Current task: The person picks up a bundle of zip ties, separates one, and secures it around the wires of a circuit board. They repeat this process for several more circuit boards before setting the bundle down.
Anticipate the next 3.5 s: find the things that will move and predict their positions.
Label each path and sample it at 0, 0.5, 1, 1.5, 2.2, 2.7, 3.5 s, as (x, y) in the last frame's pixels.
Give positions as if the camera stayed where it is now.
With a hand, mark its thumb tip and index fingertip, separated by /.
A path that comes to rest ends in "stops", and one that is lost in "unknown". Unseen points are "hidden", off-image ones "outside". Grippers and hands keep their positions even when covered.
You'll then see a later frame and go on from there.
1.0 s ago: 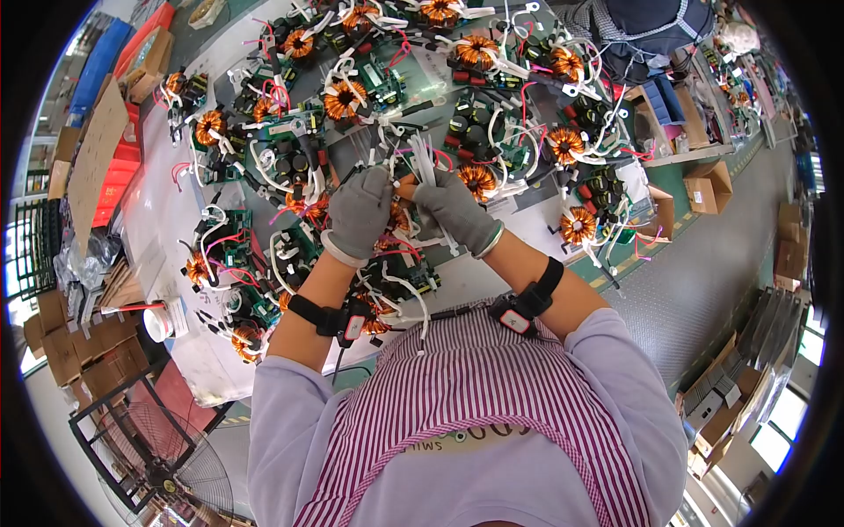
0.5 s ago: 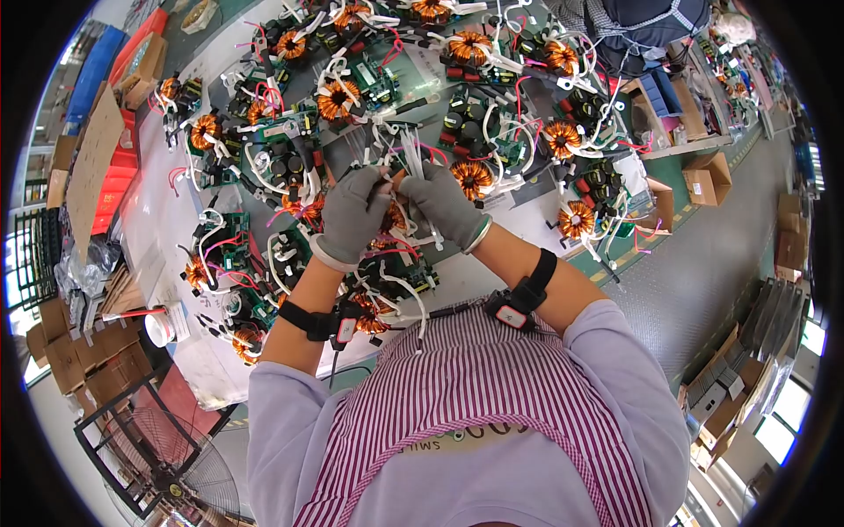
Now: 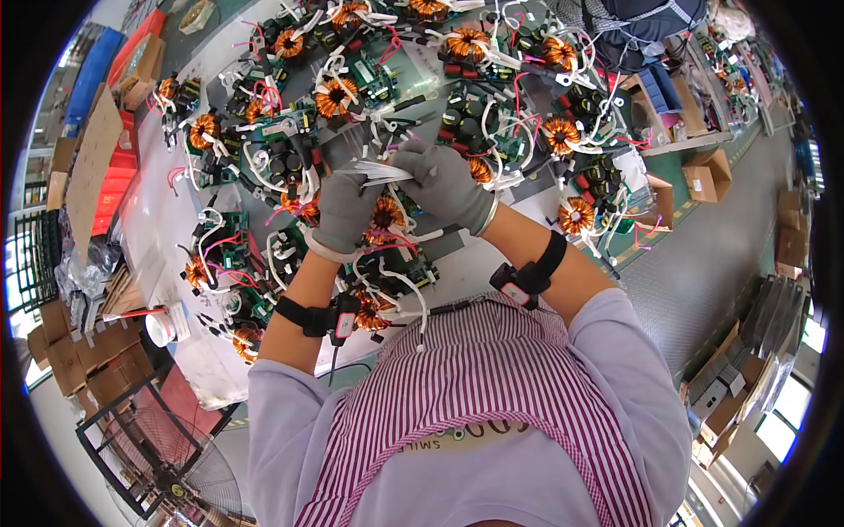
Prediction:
bundle of white zip ties: (381, 171) (410, 144) (413, 155) (383, 97) (388, 107) (383, 111) (369, 124)
orange-handled cutters: (396, 174) (396, 169) (397, 171) (378, 111) hidden hidden hidden
left hand: (381, 183)/(381, 172) (387, 190)/(388, 176) (370, 174)/(371, 162) (372, 144)/(370, 135) (376, 140)/(383, 131) (367, 142)/(363, 133) (411, 244)/(424, 232)
right hand: (400, 181)/(391, 161) (397, 182)/(388, 160) (411, 179)/(400, 162) (376, 111)/(384, 109) (384, 133)/(389, 125) (383, 135)/(388, 126) (367, 141)/(379, 140)

